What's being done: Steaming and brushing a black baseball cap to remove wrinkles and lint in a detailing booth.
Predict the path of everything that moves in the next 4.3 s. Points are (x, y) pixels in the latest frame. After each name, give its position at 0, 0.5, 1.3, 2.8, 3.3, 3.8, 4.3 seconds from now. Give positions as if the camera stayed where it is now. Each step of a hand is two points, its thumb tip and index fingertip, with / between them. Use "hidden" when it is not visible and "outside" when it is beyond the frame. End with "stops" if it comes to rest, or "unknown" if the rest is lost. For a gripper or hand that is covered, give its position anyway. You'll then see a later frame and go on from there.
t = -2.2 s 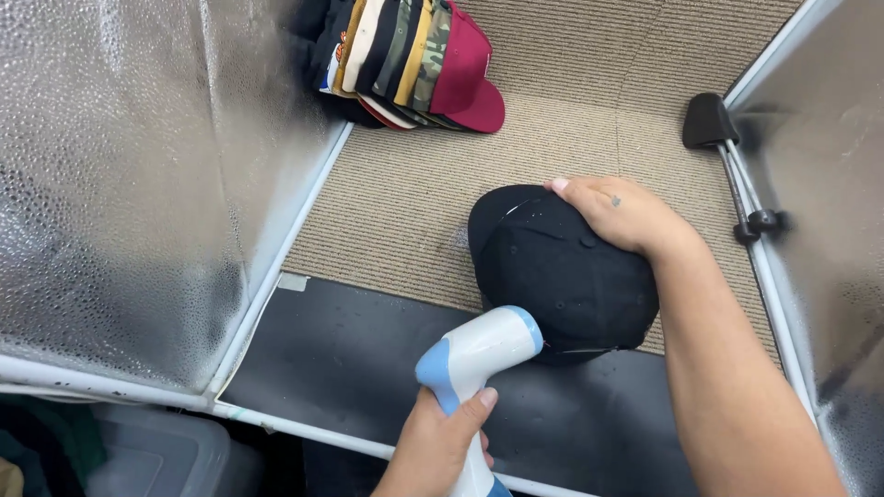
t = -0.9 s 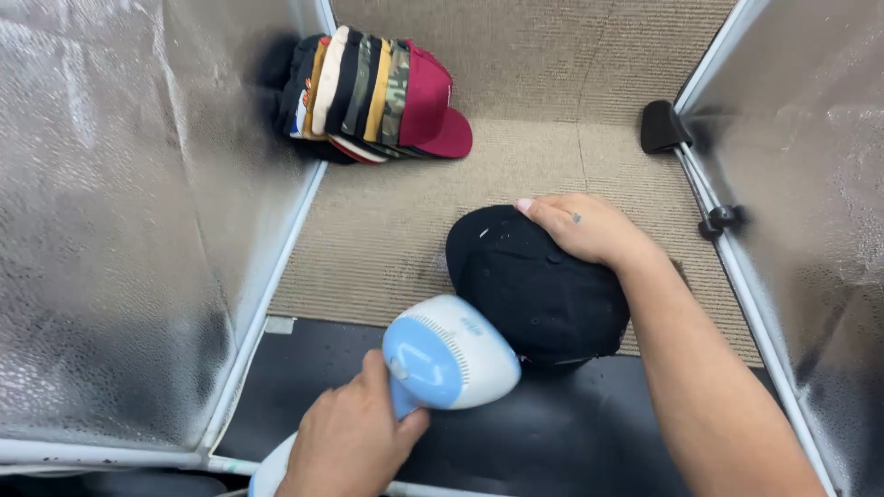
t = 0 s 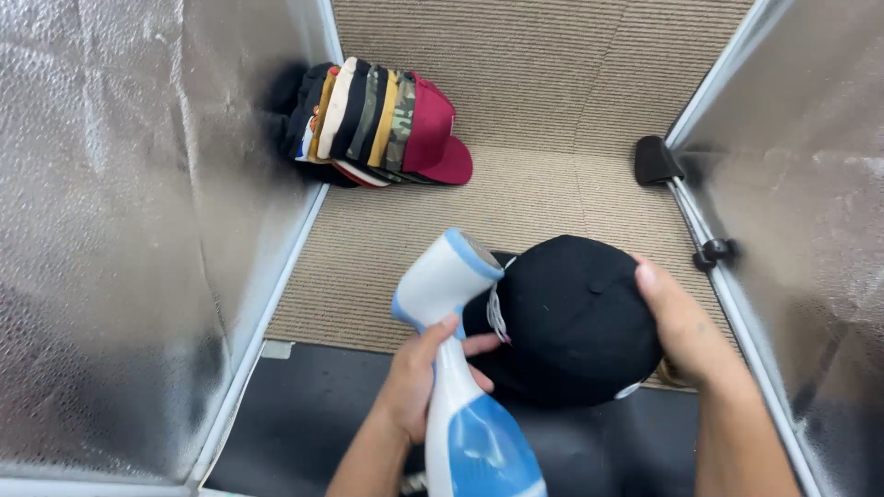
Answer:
black baseball cap with white lettering: (566, 320) (568, 318) (609, 343) (543, 323) (548, 326) (527, 292) (522, 296)
white and blue handheld steamer: (453, 366) (427, 408) (464, 347) (300, 204) stops
wooden bristle brush: (670, 373) (670, 373) (670, 373) (670, 373) (670, 373) (670, 373) (686, 346)
left hand: (453, 317)/(494, 347) (439, 431)/(399, 411) (508, 315)/(517, 313) (323, 195)/(280, 204) (444, 265)/(417, 253) (467, 329)/(454, 316) (479, 344)/(452, 328)
right hand: (640, 269)/(612, 254) (556, 233)/(554, 226) (564, 229)/(549, 226) (568, 219)/(555, 229) (667, 224)/(651, 216) (605, 243)/(594, 223) (641, 307)/(650, 271)

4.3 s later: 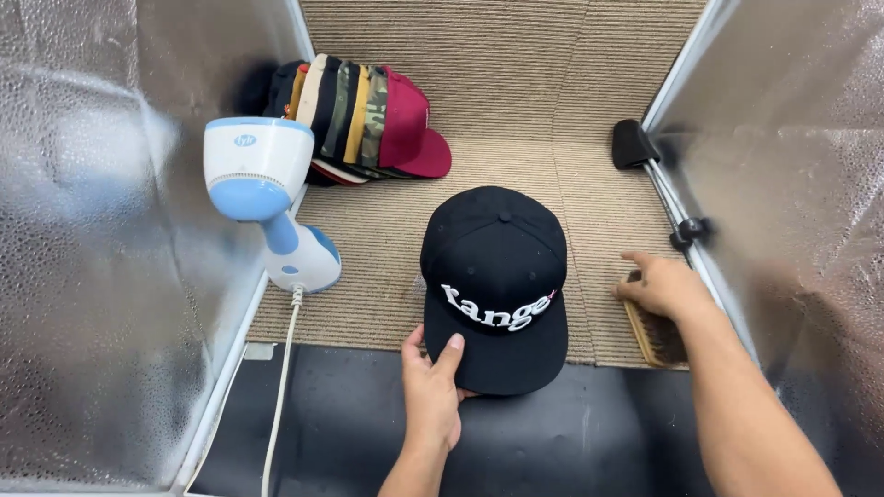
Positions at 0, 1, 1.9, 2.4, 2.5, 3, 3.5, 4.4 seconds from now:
black baseball cap with white lettering: (495, 287) (494, 291) (493, 295) (495, 290) (495, 287) (488, 281) (494, 266) (490, 282)
wooden bristle brush: (655, 326) (575, 206) (550, 241) (602, 274) (530, 367) (463, 433) (434, 363) (561, 347)
left hand: (455, 337)/(429, 323) (451, 342)/(431, 321) (449, 346)/(436, 328) (451, 341)/(438, 322) (451, 343)/(437, 326) (397, 334)/(453, 321) (384, 353)/(446, 341) (441, 366)/(445, 387)
right hand: (615, 291)/(624, 255) (574, 237)/(588, 197) (559, 271)/(570, 236) (602, 315)/(623, 275) (541, 406)/(540, 360) (477, 467)/(466, 420) (431, 394)/(450, 358) (573, 381)/(578, 343)

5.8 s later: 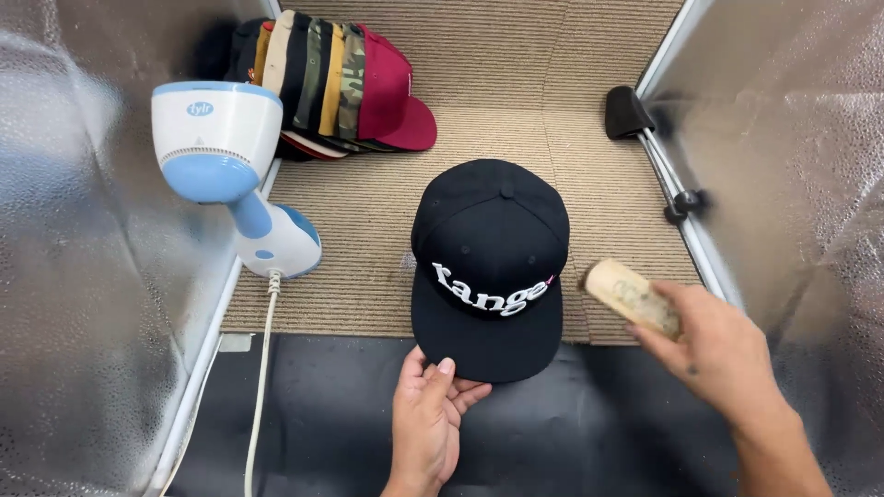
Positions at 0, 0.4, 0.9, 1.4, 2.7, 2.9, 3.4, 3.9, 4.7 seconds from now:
black baseball cap with white lettering: (489, 269) (489, 276) (484, 291) (487, 294) (483, 295) (483, 285) (483, 267) (487, 275) (487, 275)
wooden bristle brush: (633, 298) (631, 263) (465, 163) (468, 168) (502, 229) (536, 173) (547, 222) (412, 164) (417, 190)
left hand: (448, 360)/(445, 341) (465, 365)/(458, 352) (470, 373)/(457, 363) (470, 369)/(458, 364) (467, 374)/(452, 362) (465, 373)/(455, 361) (510, 351)/(460, 281) (424, 191)/(405, 154) (413, 202)/(400, 179)
right hand: (637, 334)/(657, 286) (637, 297)/(655, 252) (477, 197)/(480, 148) (482, 190)/(492, 175) (529, 262)/(519, 219) (543, 162)/(551, 198) (518, 276)/(570, 227) (513, 288)/(521, 251) (513, 292)/(523, 259)

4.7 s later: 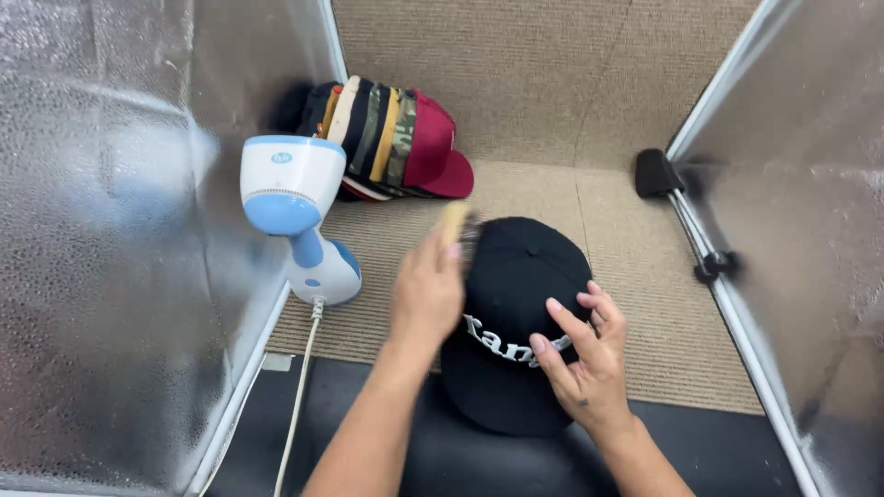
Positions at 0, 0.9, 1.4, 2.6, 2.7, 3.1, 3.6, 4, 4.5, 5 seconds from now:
wooden bristle brush: (456, 239) (505, 184) (425, 217) (534, 402) (621, 380) (646, 291) (690, 347) (693, 357) stops
left hand: (450, 249)/(440, 228) (504, 213)/(485, 206) (427, 227)/(409, 217) (447, 394)/(465, 400) (449, 396)/(474, 399) (473, 399)/(475, 397) (476, 399)/(461, 380) (451, 353)/(399, 321) (476, 277)/(429, 266) (473, 244)/(457, 258)
right hand: (539, 340)/(550, 309) (541, 341)/(550, 309) (572, 303)/(566, 288) (527, 441)/(554, 424) (604, 419)/(633, 410) (598, 305)/(623, 292) (691, 331)/(682, 333) (653, 309)/(649, 298) (567, 278)/(580, 265) (563, 255)/(560, 261)

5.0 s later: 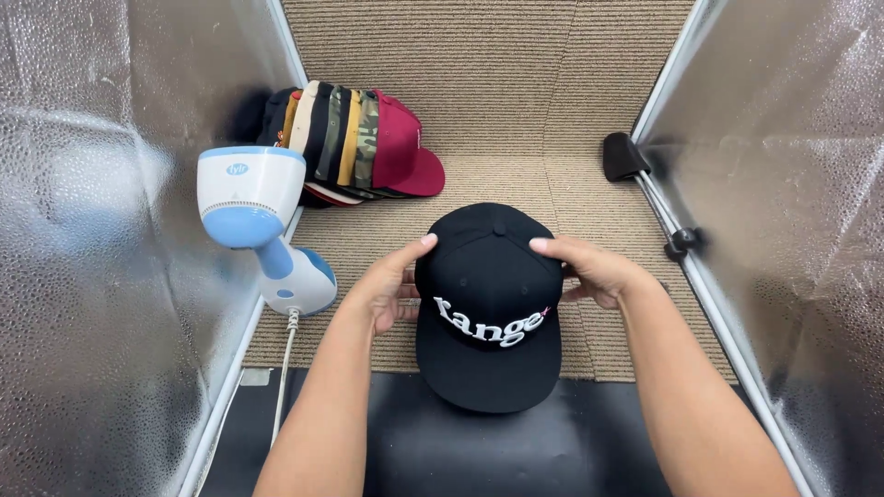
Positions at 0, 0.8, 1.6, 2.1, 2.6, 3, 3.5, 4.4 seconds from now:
black baseball cap with white lettering: (489, 305) (488, 300) (491, 295) (490, 237) (500, 331) (485, 373) (487, 397) (482, 415)
left hand: (439, 238)/(427, 252) (444, 252)/(428, 237) (439, 244)/(409, 227) (445, 228)/(413, 217) (441, 353)/(431, 314) (453, 389)/(435, 346) (494, 380)/(484, 343) (494, 341)/(485, 342)
right hand: (528, 242)/(529, 248) (526, 258)/(531, 199) (524, 237)/(545, 204) (542, 198)/(549, 200) (554, 384)/(569, 289) (541, 401)/(534, 375) (535, 413)/(529, 396) (541, 398)/(505, 347)

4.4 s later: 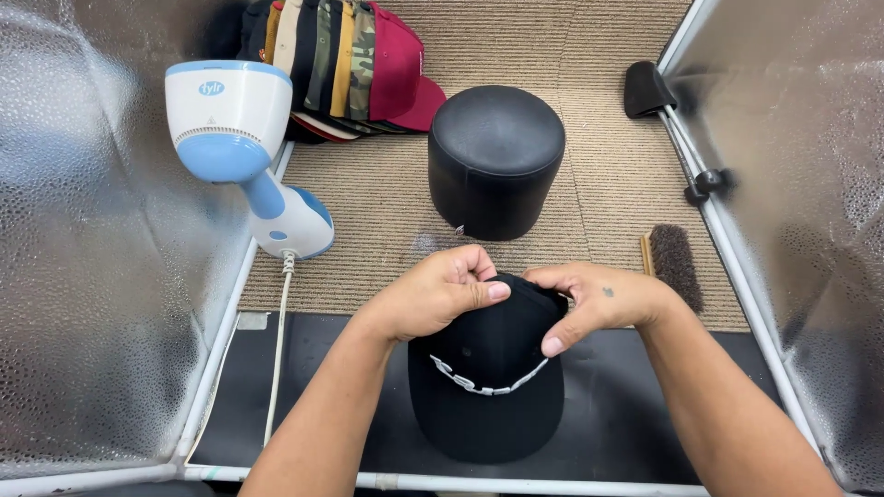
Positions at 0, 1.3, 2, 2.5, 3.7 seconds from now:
black baseball cap with white lettering: (488, 362) (524, 353) (527, 370) (513, 385) (489, 328)
left hand: (503, 288)/(492, 289) (446, 308)/(453, 297) (442, 334)/(447, 329) (401, 278)/(409, 295) (411, 318)/(416, 313)
right hand: (549, 346)/(511, 294) (593, 308)/(555, 281) (570, 310)/(568, 305) (510, 322)/(482, 317) (592, 280)/(565, 280)

